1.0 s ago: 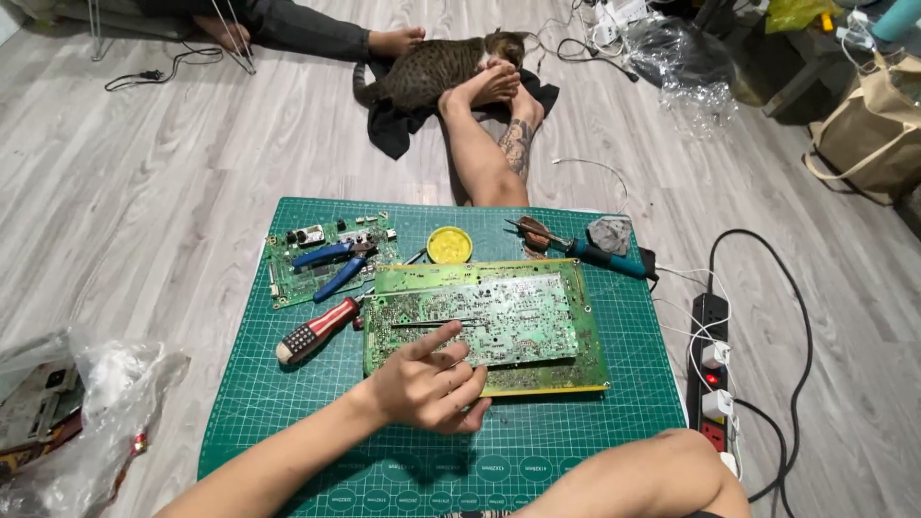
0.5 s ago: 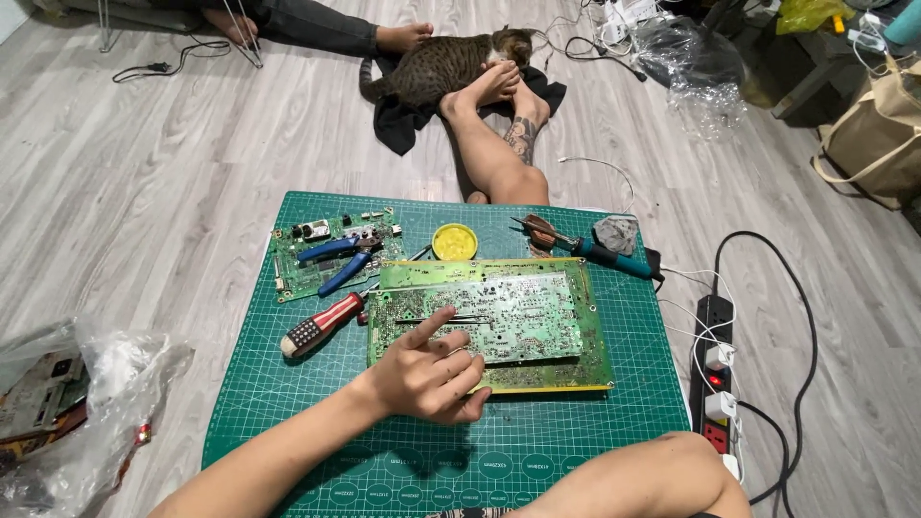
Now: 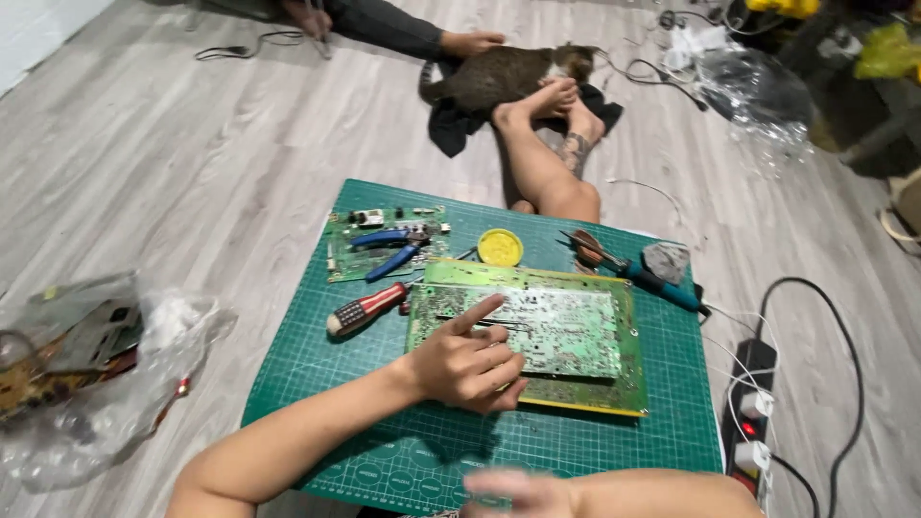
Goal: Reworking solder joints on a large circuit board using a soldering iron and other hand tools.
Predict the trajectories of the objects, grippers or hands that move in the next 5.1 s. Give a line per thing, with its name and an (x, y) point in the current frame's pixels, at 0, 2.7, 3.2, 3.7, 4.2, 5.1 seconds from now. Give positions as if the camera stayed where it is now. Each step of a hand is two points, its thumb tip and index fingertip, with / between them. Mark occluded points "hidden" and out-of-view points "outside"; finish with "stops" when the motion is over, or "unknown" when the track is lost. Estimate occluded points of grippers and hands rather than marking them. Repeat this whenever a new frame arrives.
left hand: (522, 373)/(518, 362) (510, 336)/(510, 331) (511, 338)/(509, 335) (512, 341)/(513, 333) (507, 328)/(520, 322) (508, 326)/(526, 325)
right hand: outside/(474, 485) outside unknown

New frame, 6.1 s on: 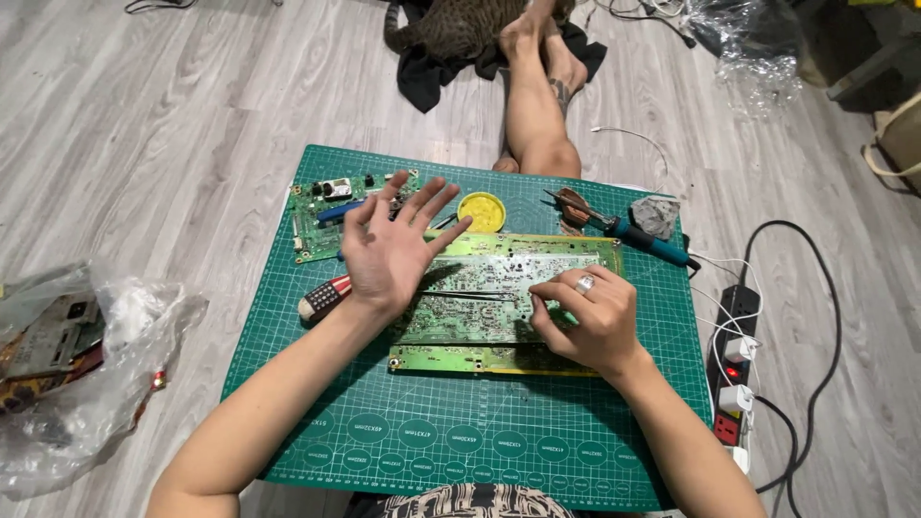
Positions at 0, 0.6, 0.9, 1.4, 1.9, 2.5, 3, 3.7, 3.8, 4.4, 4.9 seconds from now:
teal-handled soldering iron: (617, 227) (617, 227) (617, 227) (617, 227) (617, 227) (617, 227) (617, 227) (617, 227) (621, 224) (623, 226) (643, 227)
left hand: (368, 195)/(398, 176) (356, 196)/(393, 172) (357, 193)/(393, 173) (371, 196)/(406, 171) (363, 199)/(401, 178) (374, 206)/(421, 191) (378, 206)/(433, 192) (476, 270)/(466, 271) (468, 281)/(466, 281) (470, 294)/(470, 289) (464, 288)/(470, 283)
right hand: (535, 291)/(535, 295) (550, 282)/(540, 281) (558, 276)/(547, 273) (612, 265)/(630, 269) outside (431, 265)/(439, 236) (465, 242)/(476, 198) (661, 265)/(654, 234) (645, 269)/(640, 241) (638, 248)/(641, 228) (659, 243)/(659, 222)

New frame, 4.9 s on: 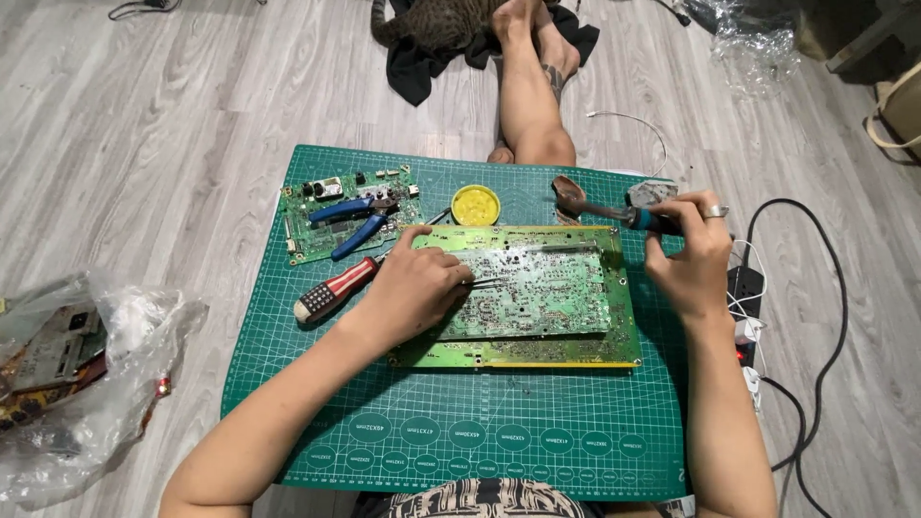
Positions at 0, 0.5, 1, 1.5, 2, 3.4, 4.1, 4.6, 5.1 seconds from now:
teal-handled soldering iron: (636, 217) (626, 239) (621, 238) (612, 240) (614, 245) (629, 225) (634, 215) (628, 220) (611, 248)
left hand: (459, 287)/(465, 281) (451, 285)/(456, 271) (376, 226)/(395, 207) (320, 207)/(328, 192) (343, 219)/(347, 206) (378, 220)/(401, 207) (403, 206)/(410, 185) (389, 206)/(414, 184) (395, 208)/(416, 195)
right hand: (654, 232)/(653, 211) (651, 239)/(639, 230) (648, 238)/(637, 229) (641, 244)/(635, 227) (640, 248)/(630, 236) (649, 247)/(645, 225) (642, 234)/(644, 212) (638, 232)/(637, 214) (628, 248)/(616, 238)

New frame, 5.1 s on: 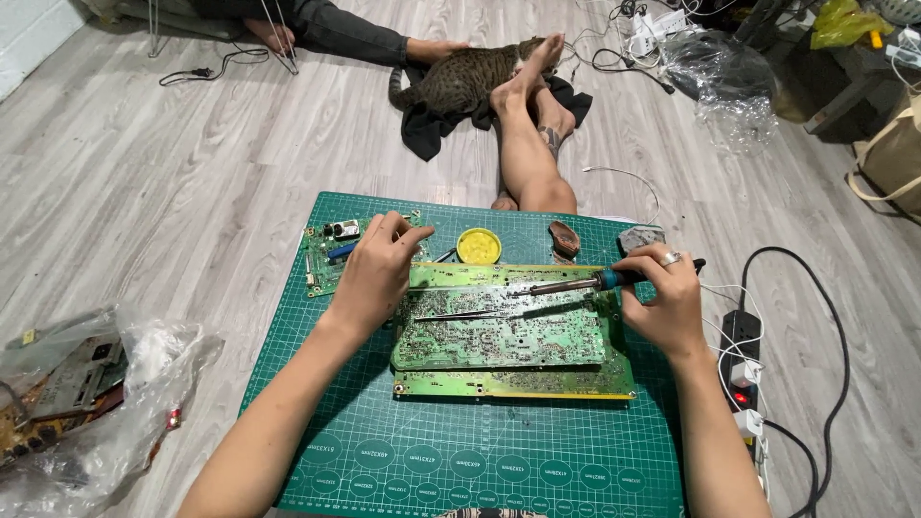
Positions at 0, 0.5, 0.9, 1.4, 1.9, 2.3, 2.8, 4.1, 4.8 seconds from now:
teal-handled soldering iron: (607, 279) (608, 279) (609, 275) (605, 285) (587, 303) (584, 307) (583, 307) (594, 303) (595, 303)
left hand: (410, 242)/(430, 231) (421, 241)/(428, 230) (414, 240)/(427, 242) (407, 252)/(430, 240) (391, 264)/(421, 251) (401, 267)/(424, 253) (406, 275)/(432, 240) (463, 326)/(452, 320) (460, 322)/(449, 320)
right hand: (625, 281)/(614, 272) (628, 285)/(615, 273) (630, 283)/(616, 271) (625, 288)/(611, 277) (607, 309)/(594, 291) (609, 314)/(593, 291) (607, 314)/(590, 292) (616, 295)/(597, 285) (622, 299)/(596, 286)

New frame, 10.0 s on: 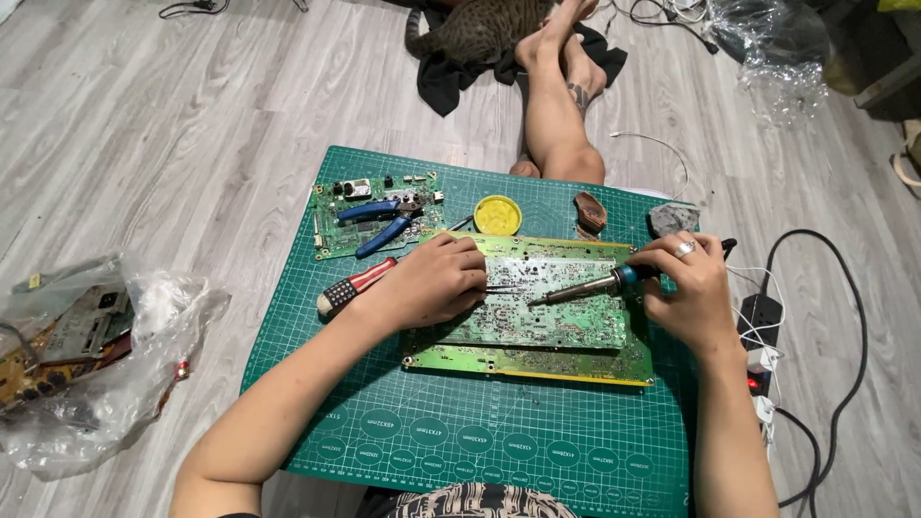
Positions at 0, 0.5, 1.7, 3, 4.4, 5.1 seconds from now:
teal-handled soldering iron: (625, 275) (627, 281) (648, 272) hidden (647, 245) (647, 245)
left hand: (481, 293)/(474, 288) (480, 293)/(475, 288) (484, 290)/(475, 288) (435, 341)/(451, 336) (299, 345)/(287, 293) (302, 341)/(290, 295)
right hand: (653, 281)/(630, 264) (654, 284)/(630, 269) (668, 281)/(646, 260) (623, 203)/(641, 204) (697, 364)/(723, 343) (700, 361)/(717, 344)

